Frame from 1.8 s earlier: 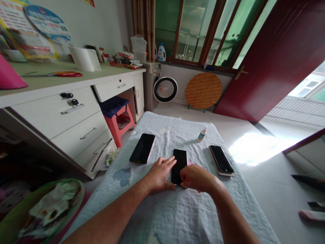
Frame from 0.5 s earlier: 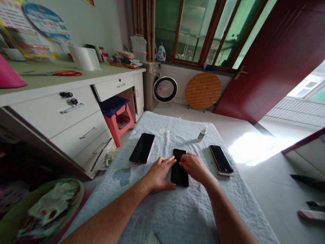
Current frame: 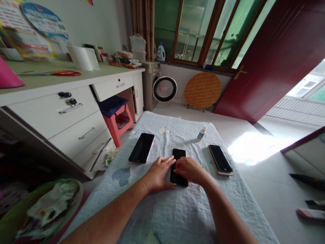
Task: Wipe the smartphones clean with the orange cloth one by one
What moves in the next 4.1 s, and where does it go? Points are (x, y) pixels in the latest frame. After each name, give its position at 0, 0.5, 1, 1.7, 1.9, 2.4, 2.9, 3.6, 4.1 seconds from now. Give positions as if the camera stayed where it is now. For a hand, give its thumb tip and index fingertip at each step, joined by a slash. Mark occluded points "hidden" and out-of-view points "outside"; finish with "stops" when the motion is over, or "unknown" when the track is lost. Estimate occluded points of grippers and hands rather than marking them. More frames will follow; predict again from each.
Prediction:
orange cloth: (175, 170) (185, 152) (187, 155) (190, 167) (190, 170) (190, 180) (192, 188) (187, 190) (179, 188)
right hand: (177, 171)/(177, 172) (185, 152)/(185, 157) (187, 151)/(186, 157) (188, 160)/(188, 168) (188, 163)/(188, 171) (189, 175)/(190, 184) (189, 182)/(190, 189) (187, 190)/(186, 190) (180, 186)/(178, 188)

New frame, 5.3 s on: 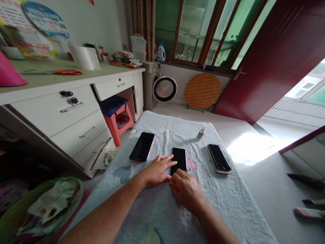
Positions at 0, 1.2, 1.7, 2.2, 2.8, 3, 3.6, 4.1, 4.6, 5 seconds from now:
orange cloth: (174, 184) (175, 183) (183, 183) (185, 182) (186, 183) (186, 185) (177, 185) (181, 186) (180, 186) (183, 185)
right hand: (175, 182)/(174, 185) (176, 182)/(175, 184) (185, 186)/(181, 184) (185, 184)/(183, 183) (186, 185)/(184, 186) (186, 187)/(184, 188) (178, 181)/(176, 184) (183, 183)/(180, 185) (183, 184)/(180, 185) (185, 184)/(183, 185)

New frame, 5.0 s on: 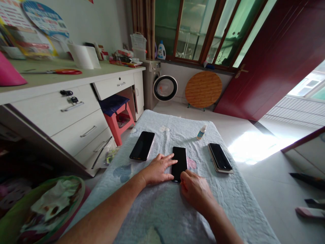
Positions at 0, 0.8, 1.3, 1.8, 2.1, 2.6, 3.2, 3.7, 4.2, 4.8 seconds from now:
orange cloth: (183, 184) (187, 184) (175, 185) (187, 185) (186, 185) (176, 185) (191, 183) (180, 176) (180, 159) (181, 145)
right hand: (186, 183)/(183, 184) (190, 184)/(187, 185) (176, 181)/(175, 184) (189, 183)/(186, 184) (189, 184)/(186, 185) (177, 181)/(175, 184) (194, 183)/(191, 184) (182, 174)/(179, 177) (181, 159)/(180, 161) (181, 145)/(179, 146)

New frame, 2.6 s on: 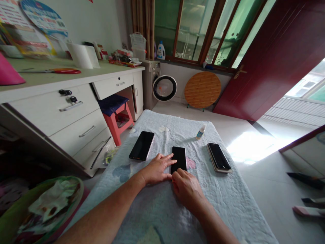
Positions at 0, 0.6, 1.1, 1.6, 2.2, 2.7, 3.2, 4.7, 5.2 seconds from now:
orange cloth: (175, 184) (190, 182) (179, 175) (179, 159) (180, 145) (183, 145) hidden hidden hidden
left hand: (173, 178)/(177, 162) (172, 180)/(177, 162) (173, 184)/(177, 162) (173, 184)/(176, 160) (174, 183)/(177, 161) (176, 186)/(177, 161) (176, 185)/(177, 161) (177, 185)/(172, 160) (175, 184)/(171, 156)
right hand: (176, 181)/(174, 183) (193, 183)/(190, 184) (182, 174)/(179, 177) (180, 159)/(179, 161) (180, 145)/(179, 146) (184, 146)/(181, 147) (174, 144)/(172, 146) (173, 146)/(171, 147) (172, 149)/(170, 152)

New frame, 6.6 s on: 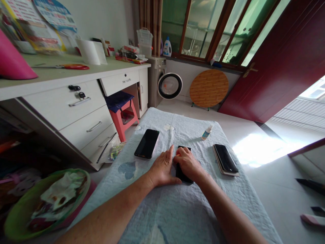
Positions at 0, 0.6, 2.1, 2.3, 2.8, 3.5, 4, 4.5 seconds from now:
orange cloth: hidden hidden (182, 175) (185, 170) (196, 169) (198, 180) (202, 176) (200, 180)
left hand: (180, 185)/(175, 145) (179, 182)/(175, 145) (180, 181)/(178, 154) (180, 182)/(179, 156) (180, 181)/(179, 158) (180, 180)/(181, 160) (180, 180)/(182, 161) (185, 181)/(186, 161)
right hand: (175, 163)/(175, 165) (174, 177)/(175, 180) (188, 175)/(179, 179) (192, 172)/(182, 172) (199, 163)/(195, 165) (193, 166)/(190, 166) (196, 162)/(194, 164) (191, 166)/(189, 168)

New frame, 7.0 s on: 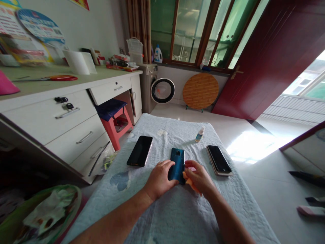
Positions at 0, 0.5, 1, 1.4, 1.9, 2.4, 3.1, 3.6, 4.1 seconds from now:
orange cloth: (191, 184) (189, 172) (182, 171) (180, 170) (180, 169) (182, 167) (182, 173) (181, 178) (182, 161)
right hand: (185, 170)/(184, 165) (189, 170)/(188, 166) (182, 166)/(178, 168) (184, 170)/(178, 172) (180, 168)/(177, 172) (184, 167)/(179, 170) (172, 179)/(166, 182) (185, 178)/(179, 182) (183, 163)/(178, 164)

